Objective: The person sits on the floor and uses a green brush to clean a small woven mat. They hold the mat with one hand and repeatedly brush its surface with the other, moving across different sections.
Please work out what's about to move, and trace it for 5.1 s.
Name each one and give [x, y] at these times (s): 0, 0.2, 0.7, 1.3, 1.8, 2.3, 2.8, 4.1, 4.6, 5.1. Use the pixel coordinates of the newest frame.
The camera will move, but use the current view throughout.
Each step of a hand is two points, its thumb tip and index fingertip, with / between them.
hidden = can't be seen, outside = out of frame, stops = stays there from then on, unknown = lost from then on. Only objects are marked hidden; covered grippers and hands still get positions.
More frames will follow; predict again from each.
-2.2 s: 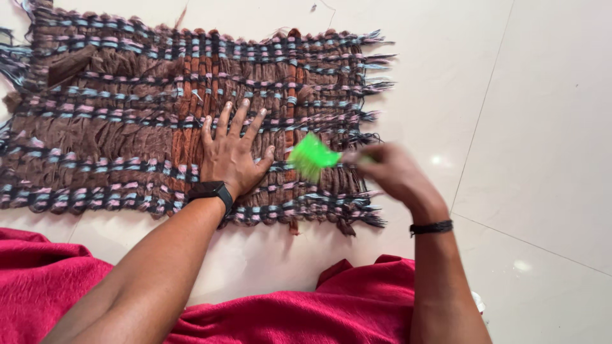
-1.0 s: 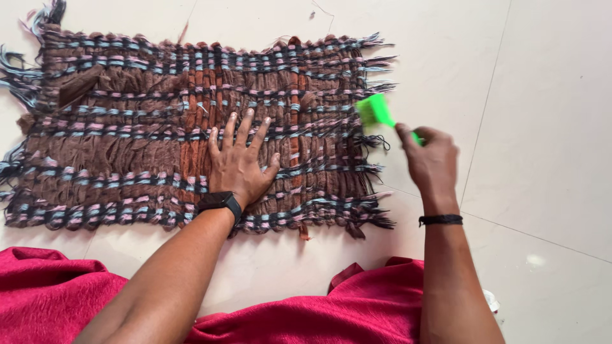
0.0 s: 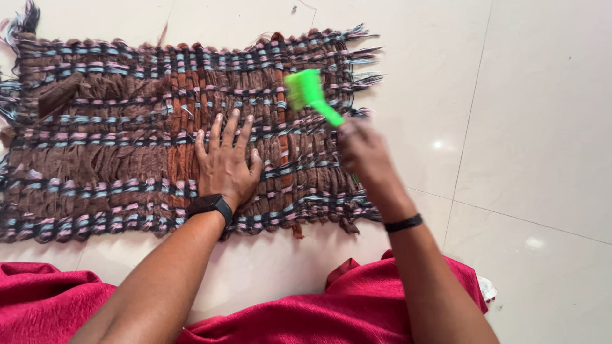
green brush: [316, 98] [287, 129] [328, 106] [356, 84] [314, 97] [286, 113] [301, 122] [322, 104] [355, 86] [318, 83]
right hand: [340, 133]/[330, 140] [327, 137]/[317, 145] [352, 122]/[346, 135] [369, 114]/[360, 130] [342, 126]/[334, 141] [329, 131]/[328, 145] [341, 129]/[339, 144] [345, 120]/[340, 132] [364, 110]/[356, 124] [341, 106]/[337, 114]

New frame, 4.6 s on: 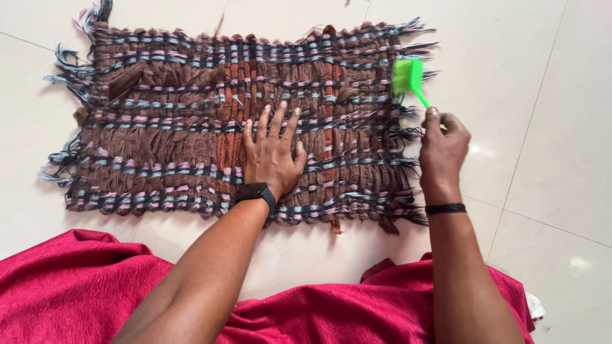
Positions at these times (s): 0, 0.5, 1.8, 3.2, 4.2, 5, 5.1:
green brush: [413, 83] [374, 79] [417, 69] [355, 72] [358, 54] [333, 75] [336, 84]
left hand: [298, 149]/[296, 110] [301, 141]/[295, 105] [305, 144]/[286, 106] [296, 142]/[277, 104] stops
right hand: [421, 108]/[410, 123] [397, 104]/[391, 112] [434, 89]/[435, 104] [387, 80]/[390, 93] [388, 63]/[387, 78] [366, 90]/[367, 99] [376, 93]/[379, 102]

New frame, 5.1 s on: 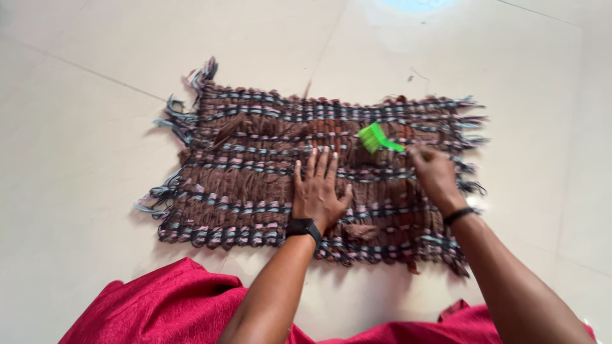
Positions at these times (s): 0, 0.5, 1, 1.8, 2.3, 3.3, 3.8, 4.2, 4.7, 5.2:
green brush: [380, 140] [455, 173] [464, 192] [352, 201] [324, 219] [417, 189] [416, 165] [394, 206] [365, 114] [340, 271]
brown woven mat: [316, 175] [316, 175] [316, 175] [316, 175] [316, 175] [317, 171] [321, 162] [330, 157] stops
left hand: [347, 186]/[333, 154] [360, 199]/[344, 164] [385, 265]/[388, 247] [329, 249]/[332, 213] [289, 196]/[295, 183] [293, 196]/[293, 174] [272, 181]/[281, 168] [267, 183]/[269, 172] [295, 216]/[300, 180] [296, 192]/[297, 174]
right hand: [417, 150]/[418, 158] [473, 195]/[463, 209] [469, 213]/[455, 228] [389, 217]/[388, 215] [371, 233]/[366, 235] [430, 218]/[418, 228] [416, 200]/[406, 202] [417, 234]/[408, 233] [382, 138]/[378, 135] [369, 273]/[364, 263]

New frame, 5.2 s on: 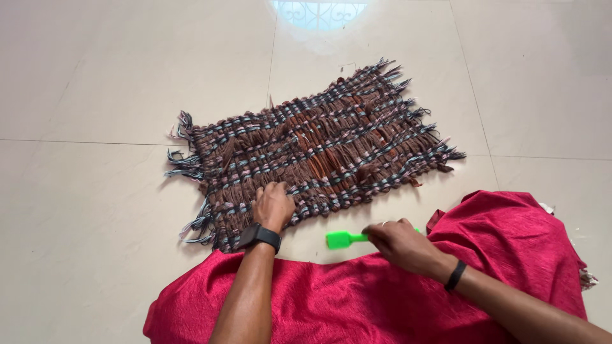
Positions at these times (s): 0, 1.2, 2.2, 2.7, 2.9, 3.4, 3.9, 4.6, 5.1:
green brush: [347, 239] [331, 141] [284, 177] [217, 147] [258, 238] [222, 144] [236, 112] [256, 136] [269, 232]
brown woven mat: [306, 159] [312, 159] [302, 149] [307, 143] [305, 147] [301, 146] [300, 148] [298, 150] [306, 147]
left hand: [288, 197]/[283, 184] [297, 207]/[299, 185] [195, 164]/[192, 152] [185, 153]/[191, 157] [191, 146]/[200, 150] [203, 151]/[212, 150] [214, 153]/[223, 156] [237, 174]/[236, 154] [234, 176]/[232, 150]
right hand: [369, 230]/[362, 225] [353, 148]/[343, 145] [314, 187]/[312, 182] [244, 155]/[230, 148] [279, 230]/[265, 219] [244, 148]/[234, 142] [256, 124]/[249, 118] [276, 148]/[269, 139] [289, 236]/[280, 228]

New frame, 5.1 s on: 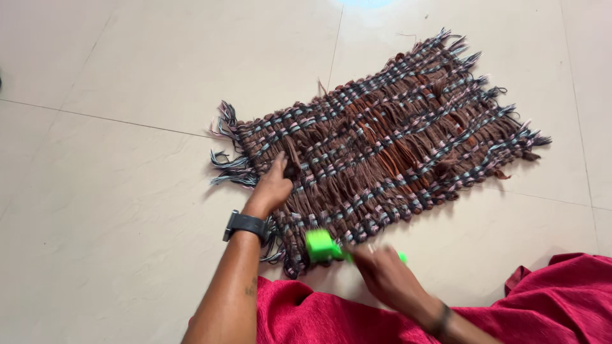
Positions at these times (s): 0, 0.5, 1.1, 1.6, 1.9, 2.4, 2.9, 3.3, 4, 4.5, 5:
green brush: [330, 247] [305, 120] [316, 102] [370, 246] [323, 95] [365, 174] [370, 185] [351, 85] [389, 116] [441, 194] [384, 249]
brown woven mat: [368, 151] [347, 152] [351, 142] [358, 142] [350, 142] [346, 144] [353, 142] [358, 145] [348, 143] [362, 151] [362, 141]
left hand: [284, 182]/[280, 152] [280, 195]/[284, 163] [311, 204]/[316, 170] [304, 188]/[305, 160] [310, 203]/[317, 167] [322, 202]/[325, 171] [327, 206]/[328, 176] [326, 205]/[328, 175] [329, 210]/[331, 181] [313, 195]/[315, 180] [292, 193]/[304, 184]
right hand: [353, 253]/[341, 243] [324, 125]/[315, 122] [338, 114]/[330, 108] [395, 244]/[385, 230] [347, 113]/[339, 106] [392, 189]/[385, 178] [397, 197]/[385, 188] [375, 98]/[366, 89] [418, 129]/[406, 124] [464, 195]/[457, 191] [398, 241]/[400, 242]

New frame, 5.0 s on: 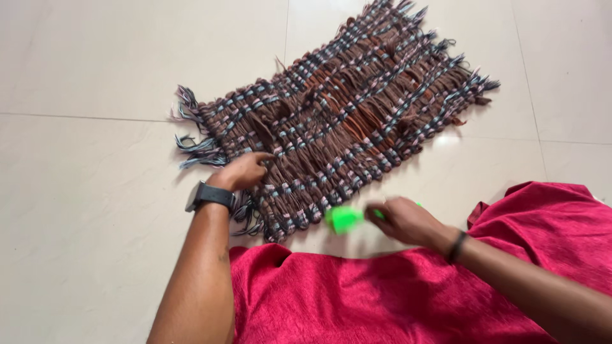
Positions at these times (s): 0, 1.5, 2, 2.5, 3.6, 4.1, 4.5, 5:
green brush: [350, 218] [321, 228] [340, 189] [383, 152] [410, 232] [398, 226] [379, 215] [292, 167]
brown woven mat: [327, 115] [326, 119] [328, 116] [352, 141] stops
left hand: [261, 171]/[273, 162] [277, 173]/[291, 154] [279, 180]/[293, 150] [354, 177]/[345, 188] [407, 247]/[402, 253] [395, 241]/[393, 249] [367, 227]/[365, 225] [289, 175]/[286, 174]
right hand: [363, 210]/[366, 211] [339, 225]/[341, 227] [359, 195]/[356, 194] [389, 191]/[389, 169] [446, 232]/[446, 223] [505, 194]/[501, 186] [488, 193]/[495, 174] [400, 232]/[397, 221]

